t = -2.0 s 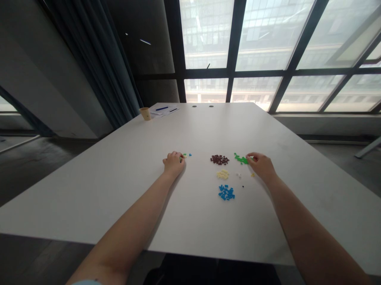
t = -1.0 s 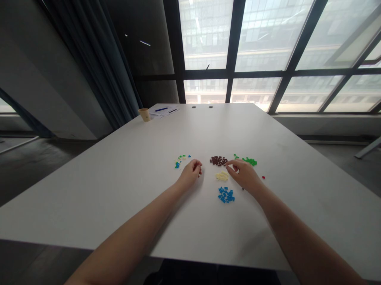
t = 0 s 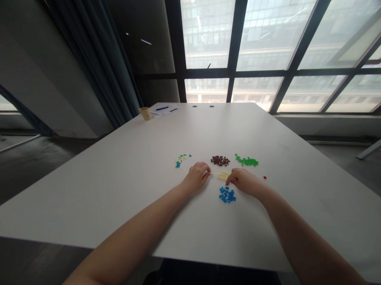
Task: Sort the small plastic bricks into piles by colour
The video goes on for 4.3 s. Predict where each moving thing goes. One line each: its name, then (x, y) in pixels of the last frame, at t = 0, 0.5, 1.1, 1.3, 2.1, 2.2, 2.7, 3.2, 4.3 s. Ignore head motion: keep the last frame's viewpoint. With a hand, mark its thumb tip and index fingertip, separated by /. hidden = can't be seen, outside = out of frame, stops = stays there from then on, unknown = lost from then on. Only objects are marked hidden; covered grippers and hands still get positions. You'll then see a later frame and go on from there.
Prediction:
pale yellow brick: hidden (209, 170) (216, 174) (216, 175) (229, 178) hidden hidden hidden hidden
pale yellow brick: hidden hidden hidden hidden hidden hidden hidden (185, 157) (218, 175)
left hand: (210, 173)/(211, 174) (210, 170)/(210, 171) (214, 177)/(215, 175) (215, 177)/(214, 176) (181, 153)/(181, 150) (179, 153)/(179, 150) (183, 159)/(186, 159) (186, 158)/(187, 157) (217, 176)/(213, 175)
right hand: (232, 181)/(226, 186) (233, 180)/(223, 182) (219, 178)/(218, 175) (220, 176)/(219, 176) (231, 178)/(231, 178) (232, 177)/(231, 178) (233, 179)/(232, 180) (231, 182)/(232, 181) (221, 176)/(220, 176)

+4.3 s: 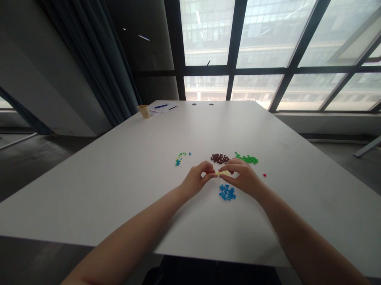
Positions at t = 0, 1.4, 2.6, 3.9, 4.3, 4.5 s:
small blue brick: (190, 154) (190, 154) (214, 169) (227, 185) hidden hidden
left hand: (216, 174)/(212, 174) (184, 157)/(188, 149) (212, 173)/(214, 169) (217, 185)/(225, 184) (217, 188)/(228, 186) (202, 169)/(210, 167)
right hand: (221, 174)/(220, 174) (232, 171)/(232, 172) (218, 173)/(216, 172) (231, 184)/(228, 184) (232, 186)/(228, 188) (230, 181)/(229, 185)

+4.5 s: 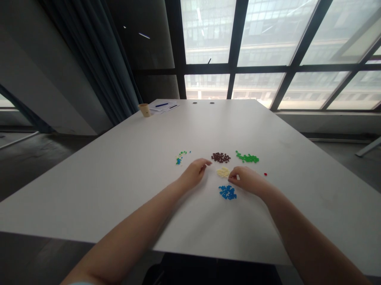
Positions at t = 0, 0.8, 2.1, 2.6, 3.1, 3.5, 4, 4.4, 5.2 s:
small green brick: hidden hidden (204, 160) (213, 172) (258, 154) (261, 161) (258, 162) hidden hidden
small white brick: hidden hidden hidden hidden (196, 175) (196, 175) (196, 175) (197, 174) (215, 174)
blue plastic brick: (178, 162) (179, 163) hidden (190, 165) stops
left hand: (203, 167)/(211, 165) (178, 154)/(180, 157) (204, 160)/(203, 159) (216, 175)/(217, 176) (201, 165)/(204, 165) (194, 163)/(198, 163) (190, 170)/(194, 170) (199, 174)/(199, 175) (216, 175)/(215, 176)
right hand: (231, 180)/(230, 184) (229, 174)/(229, 179) (227, 170)/(226, 172) (218, 175)/(214, 173) (258, 156)/(257, 155) (263, 162)/(262, 160) (263, 166)/(260, 165) (258, 160)/(255, 160) (220, 176)/(216, 174)

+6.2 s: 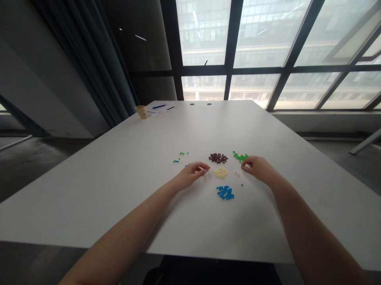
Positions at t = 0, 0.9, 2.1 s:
left hand: (207, 172)/(210, 171) (175, 152)/(179, 148) (182, 152)/(184, 152)
right hand: (244, 166)/(242, 169) (245, 174)/(242, 176) (243, 167)/(240, 170)

